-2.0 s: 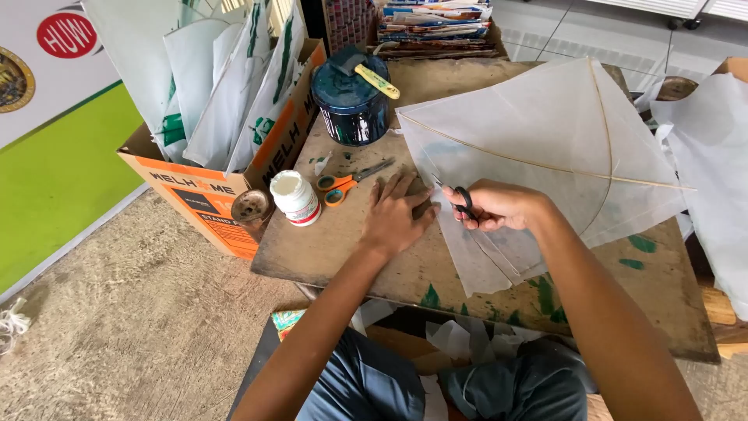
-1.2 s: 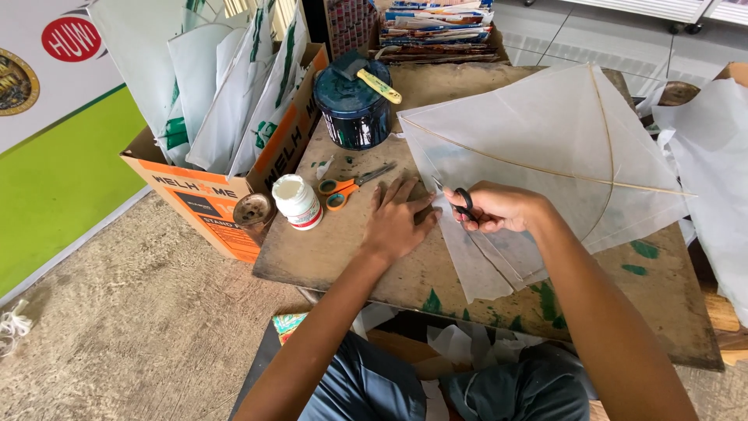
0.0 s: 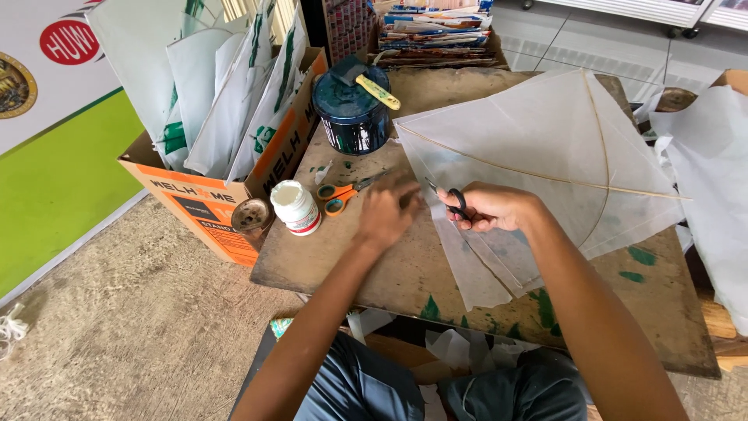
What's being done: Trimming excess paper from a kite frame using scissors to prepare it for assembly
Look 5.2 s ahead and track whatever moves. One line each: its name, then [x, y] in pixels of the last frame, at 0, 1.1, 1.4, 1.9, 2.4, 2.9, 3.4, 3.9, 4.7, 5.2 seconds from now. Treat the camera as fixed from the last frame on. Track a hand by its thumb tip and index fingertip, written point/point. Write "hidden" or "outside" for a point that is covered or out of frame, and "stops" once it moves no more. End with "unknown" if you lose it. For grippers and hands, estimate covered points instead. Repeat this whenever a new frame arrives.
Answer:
black-handled scissors: [452, 200] [446, 194] [447, 197] [442, 189] [441, 189] [438, 187] [439, 183] [443, 188] [468, 178] [486, 196]
white paper kite with bamboo frame: [543, 171] [544, 171] [542, 170] [541, 170] [539, 170] [537, 168] [537, 166] [539, 168] [542, 177] [572, 208]
left hand: [420, 195]/[423, 177] [425, 195]/[420, 179] [424, 194]/[419, 179] [423, 195]/[420, 180] [421, 196]/[421, 183] [421, 197]/[420, 184] [417, 198]/[418, 184] [415, 198]/[419, 183] [423, 192]/[412, 182] [442, 195]/[427, 191]
right hand: [433, 198]/[453, 221] [428, 192]/[447, 217] [429, 200]/[449, 216] [424, 185]/[444, 211] [424, 185]/[442, 211] [421, 188]/[440, 209] [422, 173]/[437, 202] [431, 175]/[448, 208] [459, 186]/[453, 195] [468, 202]/[467, 214]

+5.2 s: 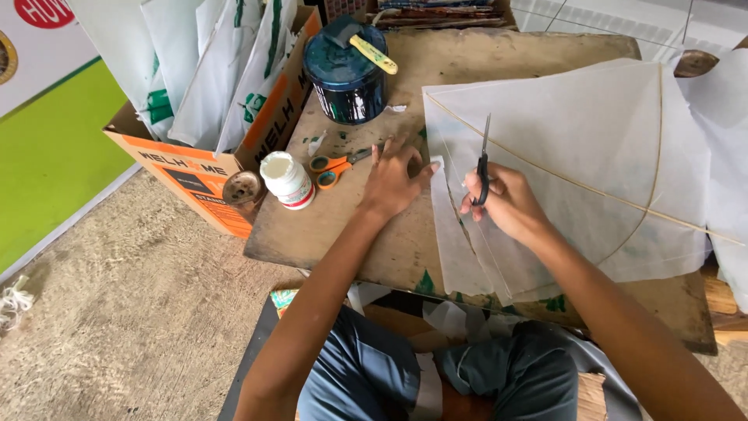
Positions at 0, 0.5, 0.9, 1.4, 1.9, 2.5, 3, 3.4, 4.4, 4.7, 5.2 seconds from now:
black-handled scissors: [483, 167] [457, 166] [456, 171] [449, 158] [449, 160] [450, 157] [449, 159] [447, 154] [443, 145] [442, 145] [441, 139]
left hand: [437, 166]/[422, 162] [424, 161]/[422, 165] [424, 166]/[423, 169] [427, 171]/[426, 172] stops
right hand: [463, 174]/[463, 186] [444, 143]/[452, 189] [448, 149]/[455, 196] [431, 145]/[447, 182] [428, 146]/[447, 181] [428, 144]/[447, 178] [428, 147]/[444, 179] [428, 140]/[445, 174] [426, 128]/[442, 165] [423, 131]/[440, 161] [423, 122]/[437, 158]

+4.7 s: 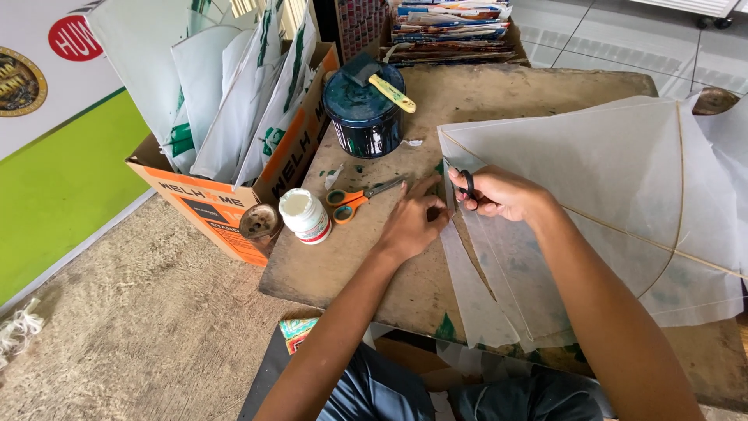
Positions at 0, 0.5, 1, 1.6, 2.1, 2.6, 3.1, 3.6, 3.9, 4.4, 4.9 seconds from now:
black-handled scissors: [463, 182] [461, 177] [460, 174] [463, 167] [496, 161] [497, 182] [501, 187] stops
left hand: [450, 212]/[449, 212] [447, 213]/[447, 213] [450, 213]/[449, 212] [444, 211]/[443, 209] [429, 205]/[428, 195] [446, 208]/[446, 191] [439, 198]/[437, 206] [448, 199]/[438, 209] [450, 199]/[441, 198] [455, 193]/[439, 211] [451, 197]/[441, 209]
right hand: [444, 169]/[460, 198] [444, 160]/[457, 194] [442, 156]/[454, 190] [452, 146]/[460, 187] [502, 154]/[480, 181] [492, 186]/[476, 199] [490, 197]/[475, 203] [483, 200]/[475, 203] [479, 203]/[474, 206] [484, 203]/[478, 214] [488, 189]/[476, 203]

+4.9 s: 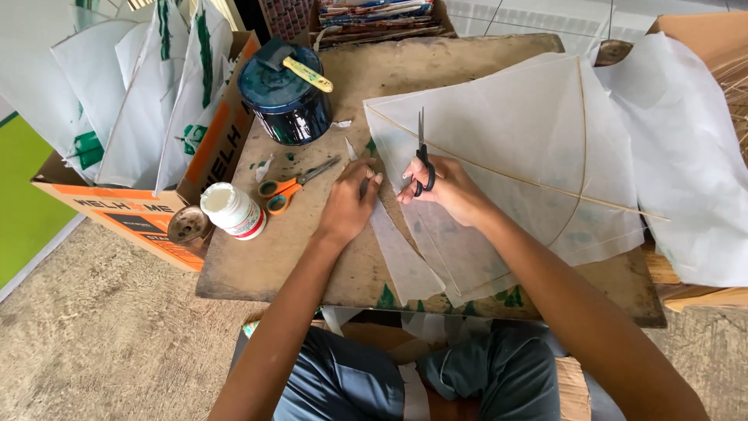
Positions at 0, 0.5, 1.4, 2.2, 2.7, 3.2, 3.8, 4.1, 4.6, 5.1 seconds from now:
black-handled scissors: [422, 157] [421, 159] [463, 143] [545, 179] [532, 179] [615, 163] [624, 187] [614, 196] [600, 201] [594, 201]
white paper kite with bamboo frame: [508, 171] [508, 171] [508, 171] [498, 175] [449, 180] [452, 183] [455, 181] stops
strip of white paper: [403, 257] [401, 256] [369, 293] stops
left hand: [379, 172]/[373, 185] [382, 180]/[375, 187] [393, 164]/[390, 162] [484, 228]/[472, 184] [433, 225]/[423, 184] [518, 234]/[524, 203] [550, 255]/[561, 224] [555, 261]/[559, 232] [555, 247]/[563, 229] [546, 224]/[557, 221]
right hand: [409, 158]/[404, 175] [405, 169]/[401, 180] [448, 153]/[434, 156] [526, 184]/[510, 187] [511, 188]/[498, 191] [605, 164]/[575, 163] [611, 186]/[583, 181] [598, 197]/[581, 186] [576, 209]/[569, 192] [572, 209]/[568, 193]

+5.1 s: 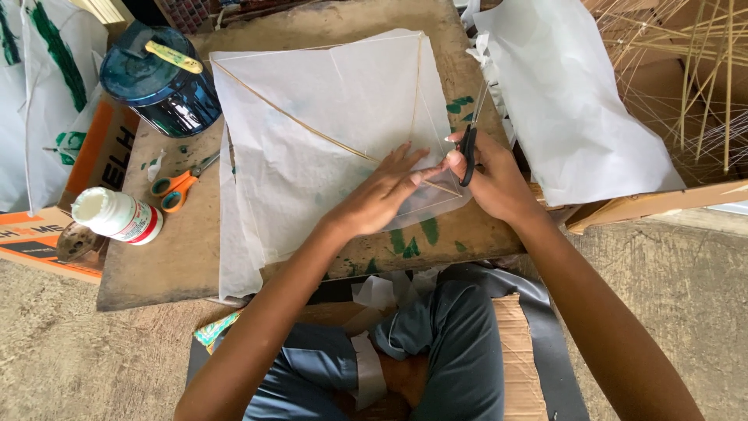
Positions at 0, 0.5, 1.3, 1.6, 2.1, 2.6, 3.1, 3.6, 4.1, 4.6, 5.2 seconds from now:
black-handled scissors: [470, 143] [502, 124] [513, 131] [505, 135] [499, 140] [500, 134] [512, 123] [503, 127] stops
white paper kite with bamboo frame: [337, 143] [340, 141] [357, 150] [357, 152] [340, 131] [339, 132] [336, 132] [339, 133] stops
left hand: [420, 172]/[442, 168] [431, 186]/[434, 162] [412, 193]/[413, 170] [434, 219]/[419, 173] [354, 207]/[364, 141] [418, 206]/[411, 162] [387, 192]/[391, 147] [438, 196]/[442, 161] [439, 172]/[438, 133] [435, 176]/[432, 136] [434, 174]/[439, 131]
right hand: [448, 153]/[450, 139] [483, 126]/[471, 126] [495, 150]/[478, 128] [477, 157]/[470, 132] [471, 160]/[467, 133] [477, 153]/[468, 131] [493, 137]/[478, 126] [482, 142]/[470, 130] stops

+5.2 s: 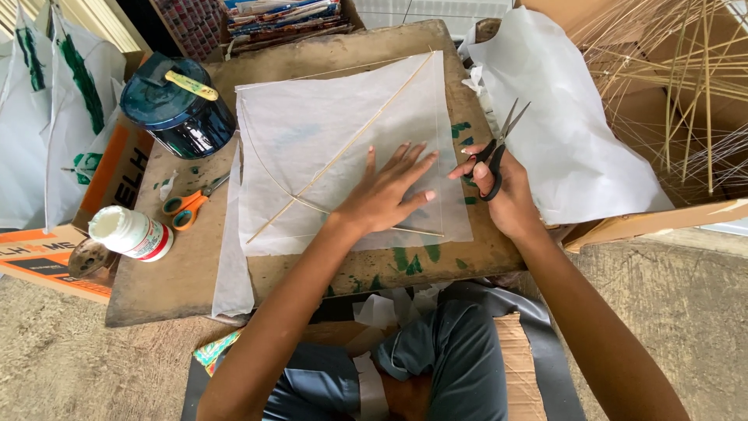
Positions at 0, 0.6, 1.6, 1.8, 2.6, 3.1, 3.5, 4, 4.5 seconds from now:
black-handled scissors: [494, 151] [495, 152] [477, 169] [459, 180] [481, 159] [481, 162] [487, 173] [496, 226] [503, 239]
white paper kite with bamboo frame: [347, 152] [347, 155] [346, 152] [346, 153] [345, 155] [342, 162] [339, 176] [340, 185] [348, 193]
left hand: [433, 193]/[437, 154] [438, 215]/[443, 177] [426, 185]/[415, 150] [426, 191]/[415, 157] [436, 222]/[445, 192] [438, 224]/[441, 193] [448, 244]/[445, 204] [446, 291]/[445, 230] [438, 287]/[452, 251]
right hand: [474, 163]/[465, 153] [474, 162]/[465, 153] [458, 176]/[451, 162] [440, 199]/[436, 179] [462, 170]/[452, 163] [461, 169]/[454, 162] [466, 183]/[459, 174] [494, 222]/[465, 239] [504, 234]/[472, 252]

